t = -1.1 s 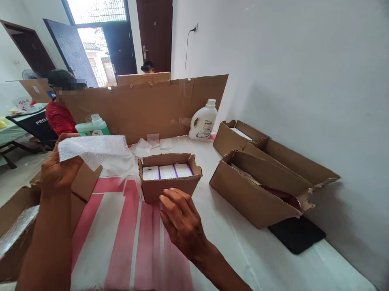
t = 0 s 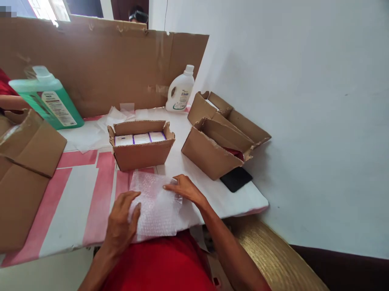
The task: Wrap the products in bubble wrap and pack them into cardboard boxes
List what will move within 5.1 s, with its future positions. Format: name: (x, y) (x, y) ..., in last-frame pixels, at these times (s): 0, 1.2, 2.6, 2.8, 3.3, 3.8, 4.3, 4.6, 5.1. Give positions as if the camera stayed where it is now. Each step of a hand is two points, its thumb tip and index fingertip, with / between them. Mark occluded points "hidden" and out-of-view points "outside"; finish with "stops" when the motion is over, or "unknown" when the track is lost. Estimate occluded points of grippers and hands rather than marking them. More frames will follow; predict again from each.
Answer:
bubble wrap sheet: (154, 205) (158, 207) (155, 201) (154, 200) (157, 200) (156, 199) (155, 196) (163, 201) (169, 202)
left hand: (138, 205)/(140, 195) (141, 235)/(146, 205) (132, 207)/(128, 204) (131, 205)/(126, 198) (155, 215)/(158, 196) (156, 213)/(157, 194) (150, 224)/(155, 211) (153, 227)/(161, 213) (156, 227)/(167, 220)
right hand: (166, 186)/(175, 190) (180, 236)/(175, 201) (182, 204)/(180, 210) (180, 202)/(180, 208) (173, 205)/(174, 195) (162, 211)/(169, 189) (170, 198)/(169, 200) (178, 192)/(171, 193) (173, 219)/(166, 215)

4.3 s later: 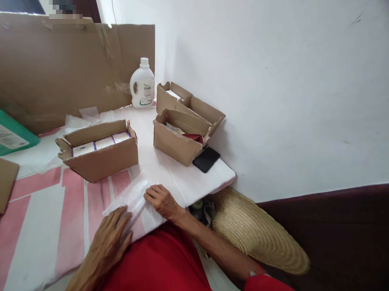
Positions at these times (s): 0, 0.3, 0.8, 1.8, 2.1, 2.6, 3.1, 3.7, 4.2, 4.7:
cardboard box of white and purple packs: (100, 151) (100, 151) (100, 151) (100, 151) (100, 151) (100, 151) (100, 151) (100, 151) (100, 151) (122, 147)
bubble wrap sheet: (131, 200) (139, 202) (143, 201) (142, 195) (141, 190) (142, 190) (103, 123) (109, 147) outside outside
left hand: (129, 229)/(132, 214) (132, 231)/(137, 216) (133, 232)/(142, 221) (140, 213)/(143, 198) (147, 218)/(153, 203) (136, 204)/(145, 195) (96, 175)/(91, 162) (95, 160)/(90, 143) (69, 159)/(55, 142) (97, 174)/(87, 160)
right hand: (147, 197)/(146, 200) (153, 189)/(148, 191) (150, 217)/(143, 215) (153, 194)/(154, 191) (149, 205)/(145, 193) (150, 202)/(144, 198) (109, 128)/(104, 126) (93, 138)/(92, 141) (122, 122)/(120, 126) (148, 145)/(147, 136)

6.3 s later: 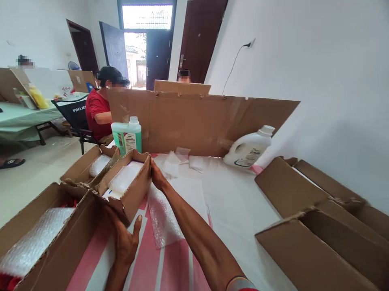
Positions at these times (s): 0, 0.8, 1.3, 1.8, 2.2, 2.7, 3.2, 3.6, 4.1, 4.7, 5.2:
cardboard box of white and purple packs: (126, 187) (147, 208) stops
bubble wrap sheet: (164, 219) (174, 209) (305, 204) (386, 207) (383, 215) outside outside outside hidden outside outside
cardboard box of red and blue packets: (322, 255) (322, 255) (322, 255) outside outside outside (251, 243) (227, 237) (240, 242) stops
left hand: (140, 216)/(106, 207) (173, 242)/(167, 222) (228, 210)/(221, 194) (343, 279)/(352, 244) (223, 233)/(214, 210) (336, 275)/(354, 265) (224, 235)/(223, 239) (199, 235)/(203, 235) outside outside outside
right hand: (152, 158)/(143, 157) (178, 225)/(177, 220) (270, 201)/(260, 192) outside/(388, 207) outside outside outside/(377, 211) outside outside outside outside

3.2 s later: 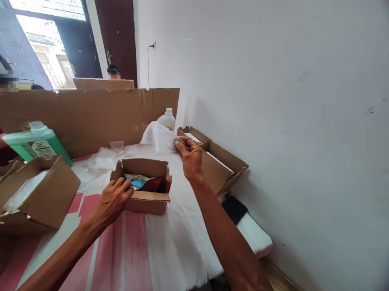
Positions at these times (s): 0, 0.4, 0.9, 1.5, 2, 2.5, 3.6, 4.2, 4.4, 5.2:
bubble wrap sheet: (160, 138) (193, 161) (195, 239) (129, 262) (119, 270) (121, 259) (142, 259) (133, 276) (130, 278) (132, 269)
cardboard box of red and blue packets: (143, 187) (132, 192) (134, 189) stops
left hand: (128, 191)/(131, 194) (112, 201)/(119, 199) (151, 238)/(151, 205) (105, 268)/(107, 265) (91, 276)/(88, 274) (76, 282)/(77, 277) (137, 276)/(131, 243) outside/(106, 262) outside outside
right hand: (177, 142)/(176, 141) (210, 164)/(212, 160) (202, 222)/(194, 204) (149, 252)/(152, 225) (154, 258)/(148, 248) (154, 229)/(157, 237) outside/(83, 257) (164, 272)/(161, 235) outside/(159, 259) (167, 269)/(165, 272)

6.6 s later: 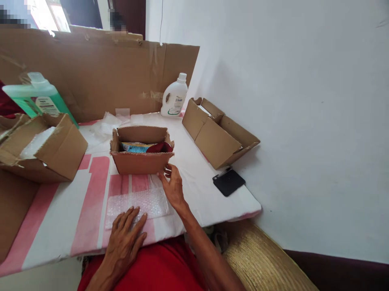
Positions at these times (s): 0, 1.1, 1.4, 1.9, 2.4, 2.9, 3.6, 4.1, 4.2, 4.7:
bubble wrap sheet: (137, 207) (136, 204) (136, 202) (171, 210) (172, 209) (177, 204) (177, 202) (178, 198) (177, 198) (180, 213)
left hand: (140, 230)/(147, 215) (129, 230)/(132, 214) (129, 226)/(132, 213) (161, 237)/(172, 230) (159, 236)/(169, 234) (171, 220)/(176, 221) (169, 209)/(166, 189) (171, 216)/(177, 207) (169, 216)/(177, 212) (172, 214)/(177, 209)
right hand: (159, 172)/(164, 164) (153, 215)/(155, 202) (144, 218)/(145, 221) (189, 216)/(181, 213) (187, 200)/(182, 194) (178, 232)/(174, 228) (188, 213)/(183, 217) (185, 207)/(183, 212) (186, 206)/(184, 212) (181, 217)/(181, 219)

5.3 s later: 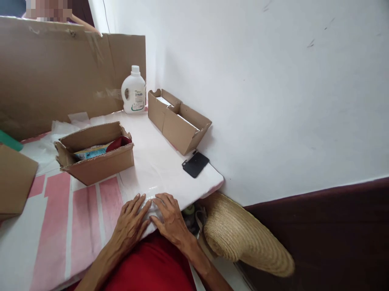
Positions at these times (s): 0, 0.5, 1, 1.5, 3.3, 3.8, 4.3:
bubble wrap sheet: (151, 202) (126, 163) (95, 154) (89, 152) (89, 152) hidden hidden
cardboard box of red and blue packets: (97, 154) (97, 154) (97, 154) (97, 154) hidden outside outside
left hand: (146, 217)/(151, 202) (114, 176)/(126, 166) (91, 155)/(97, 158) (44, 145)/(50, 135) unknown
right hand: (153, 213)/(151, 200) (137, 164)/(131, 166) (103, 152)/(102, 151) (116, 120)/(115, 123) outside (80, 201)/(77, 189) (181, 128)/(180, 128)

